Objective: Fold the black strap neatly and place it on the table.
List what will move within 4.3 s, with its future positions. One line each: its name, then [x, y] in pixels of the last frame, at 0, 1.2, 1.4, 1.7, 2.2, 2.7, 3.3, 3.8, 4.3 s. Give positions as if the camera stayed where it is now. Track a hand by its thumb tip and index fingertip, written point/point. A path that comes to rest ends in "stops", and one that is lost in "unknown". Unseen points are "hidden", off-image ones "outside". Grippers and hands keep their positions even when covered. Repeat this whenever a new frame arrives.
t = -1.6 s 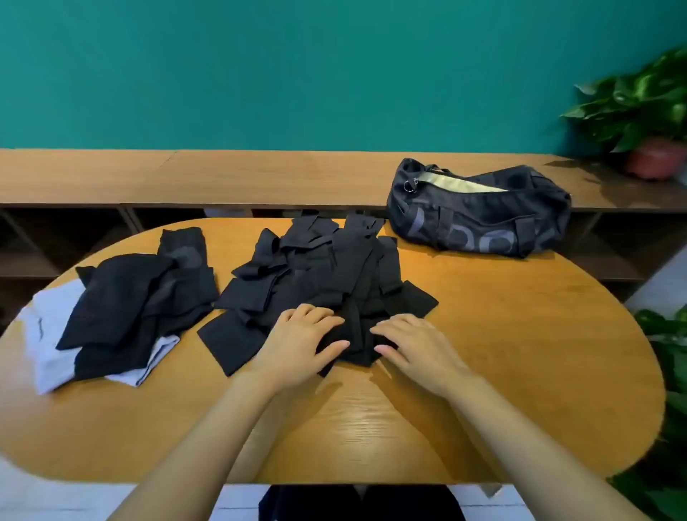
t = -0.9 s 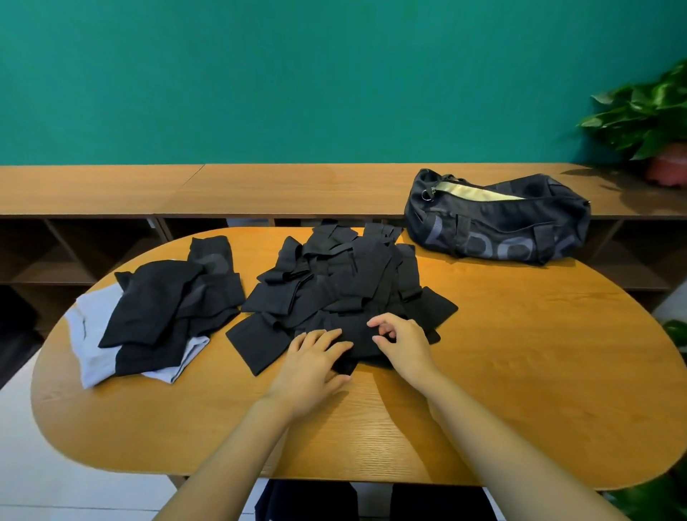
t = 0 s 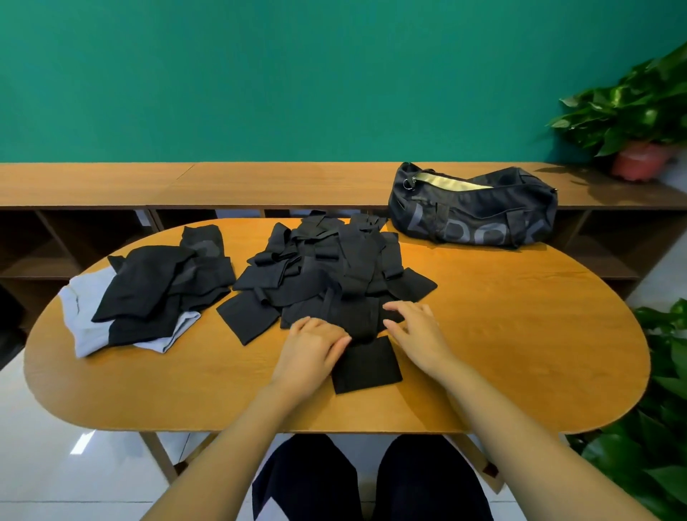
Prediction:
black wrist strap: [365, 357] [438, 355] [438, 354] [431, 347] [444, 348] [442, 345] [433, 336] stops
black wrist strap: [411, 286] [425, 294] [425, 284] [401, 247] [399, 267] stops
left hand: [347, 334]/[351, 334] [390, 277]/[392, 264] [412, 268]/[410, 265] [405, 265]/[390, 253] [388, 261]/[395, 246] [399, 295]/[397, 275] [413, 321]/[415, 302] [421, 362]/[421, 346] [422, 355]/[422, 348]
right hand: [386, 318]/[382, 303] [447, 290]/[438, 266] [434, 289]/[427, 270] [410, 270]/[403, 251] [444, 286]/[449, 275] [425, 308]/[431, 289] [439, 322]/[439, 296] [440, 367]/[433, 344] [444, 356]/[444, 351]

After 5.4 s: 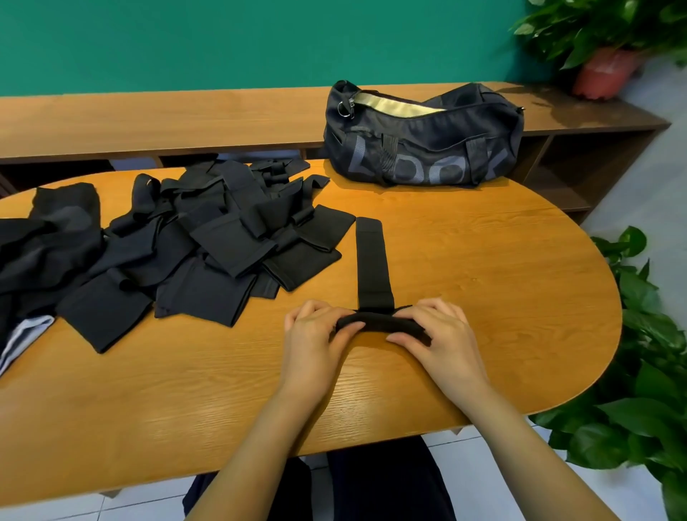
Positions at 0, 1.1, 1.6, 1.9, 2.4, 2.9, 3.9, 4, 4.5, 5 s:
left hand: [361, 320]/[361, 311] [353, 318]/[345, 286] [377, 333]/[368, 308] [374, 326]/[369, 315] [371, 322]/[365, 319] [378, 329]/[371, 325] [367, 323]/[360, 315] [364, 320]/[355, 302] [362, 321]/[364, 297] [380, 333]/[374, 309]
right hand: [388, 333]/[392, 316] [397, 319]/[412, 279] [383, 336]/[380, 312] [386, 330]/[380, 316] [385, 335]/[386, 318] [390, 332]/[388, 319] unknown

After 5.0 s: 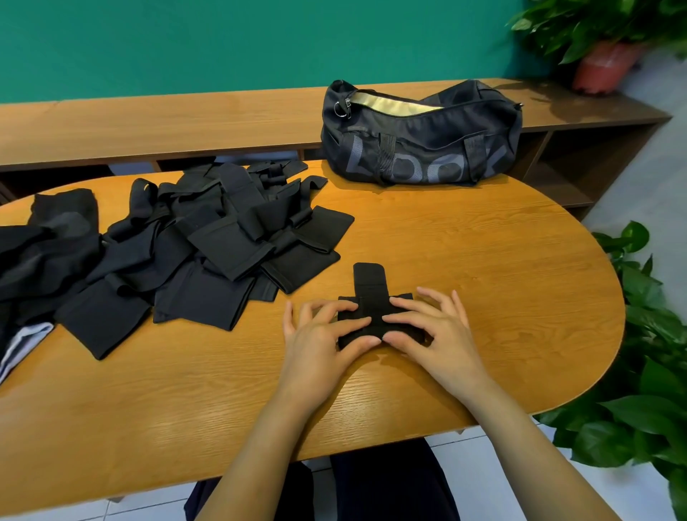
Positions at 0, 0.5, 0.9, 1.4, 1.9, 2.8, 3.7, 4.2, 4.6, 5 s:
black wrist strap: [375, 312] [378, 320] [379, 322] [380, 320] [379, 310] [380, 280] [450, 197] stops
black wrist strap: [324, 229] [324, 229] [324, 229] [324, 229] [324, 229] [324, 229] [324, 229] [322, 225] [352, 250] [351, 245]
left hand: [379, 335]/[373, 310] [389, 346]/[374, 314] [371, 327]/[368, 319] [369, 329]/[369, 312] [356, 318]/[335, 278] [341, 279]/[334, 253] [333, 265]/[325, 261] [327, 265]/[318, 262] [324, 270]/[322, 273] [313, 231]/[304, 206]
right hand: [386, 333]/[380, 314] [391, 330]/[387, 323] [388, 338]/[387, 313] [389, 336]/[386, 313] [397, 319]/[416, 268] [380, 301]/[380, 287] [408, 215]/[415, 196] [332, 246]/[325, 227] [347, 265]/[354, 262] [325, 239]/[322, 218]

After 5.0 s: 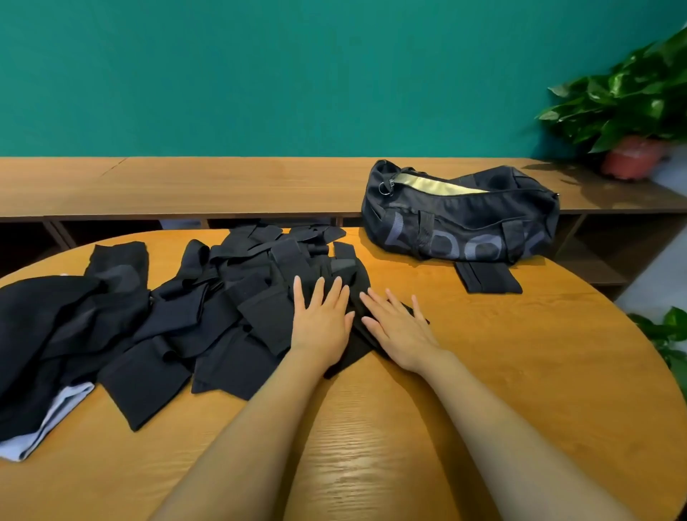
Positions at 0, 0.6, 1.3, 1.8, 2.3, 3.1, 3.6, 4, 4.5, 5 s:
black wrist strap: [389, 320] [434, 345] [427, 368] [429, 375] [429, 377] [430, 386] [428, 370] [424, 376] [425, 375] [427, 387]
left hand: [354, 307]/[346, 279] [349, 308]/[341, 286] [426, 405]/[419, 392] [426, 411]/[418, 390] [422, 396]/[417, 386] [428, 402]/[416, 387] [405, 384]/[396, 367] [413, 394]/[411, 376] [424, 396]/[417, 386] [432, 407]/[423, 388]
right hand: [366, 316]/[363, 292] [425, 346]/[433, 323] [447, 404]/[441, 369] [446, 405]/[440, 391] [447, 401]/[439, 392] [449, 402]/[441, 388] [447, 393]/[454, 376] [441, 398]/[440, 369] [435, 420]/[429, 387] [447, 401]/[436, 396]

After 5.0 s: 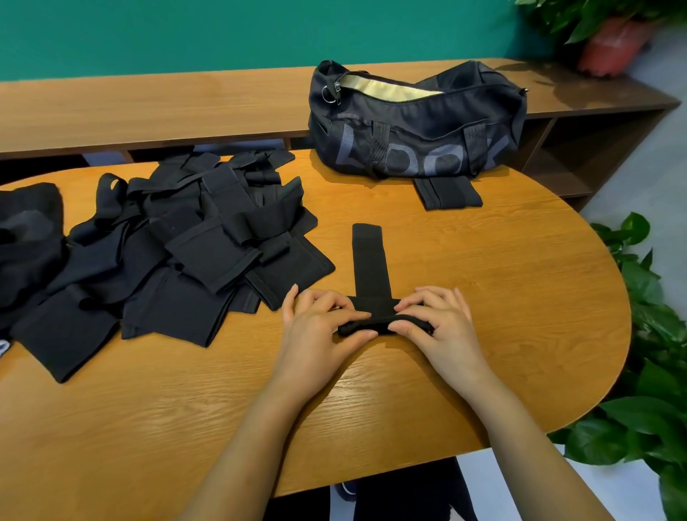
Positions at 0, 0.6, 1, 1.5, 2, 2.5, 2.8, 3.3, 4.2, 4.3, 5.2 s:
left hand: [377, 325]/[372, 308] [379, 329]/[373, 313] [368, 314]/[366, 311] [359, 311]/[350, 322] [353, 311]/[350, 281] [377, 322]/[371, 302] [370, 314]/[370, 312] [373, 320]/[367, 312] [363, 315]/[362, 289] [360, 313]/[352, 282] [374, 321]/[364, 294]
right hand: [392, 318]/[385, 314] [391, 320]/[385, 307] [382, 327]/[390, 311] [396, 310]/[404, 288] [392, 318]/[414, 269] [396, 310]/[383, 298] [387, 326]/[382, 310] [387, 327]/[384, 312] [394, 319]/[395, 299] [398, 313]/[400, 294] [413, 298]/[408, 280]

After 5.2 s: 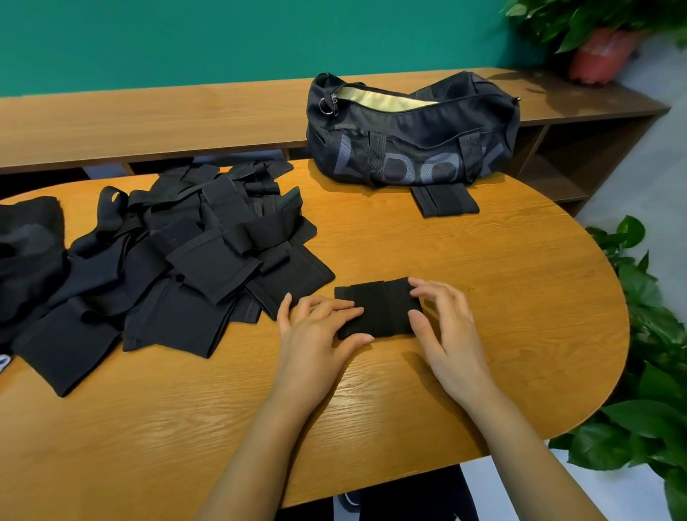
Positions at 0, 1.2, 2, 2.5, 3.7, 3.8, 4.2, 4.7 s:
black wrist strap: [379, 307] [446, 192] stops
black wrist strap: [292, 279] [292, 279] [296, 276] [371, 287] [423, 298] [423, 297] [425, 316] [426, 320]
left hand: [375, 329]/[364, 302] [332, 278]/[316, 270] [274, 282]/[269, 269] [276, 289]/[270, 281] [315, 220]/[292, 211] [319, 222]/[299, 213] [264, 211]/[258, 208] [330, 254]/[337, 236]
right hand: [413, 306]/[407, 288] [425, 226]/[437, 212] [310, 289]/[302, 262] [387, 287]/[395, 282] [322, 270]/[322, 253] [313, 269]/[310, 241] [333, 267]/[348, 238] [335, 267]/[353, 239]

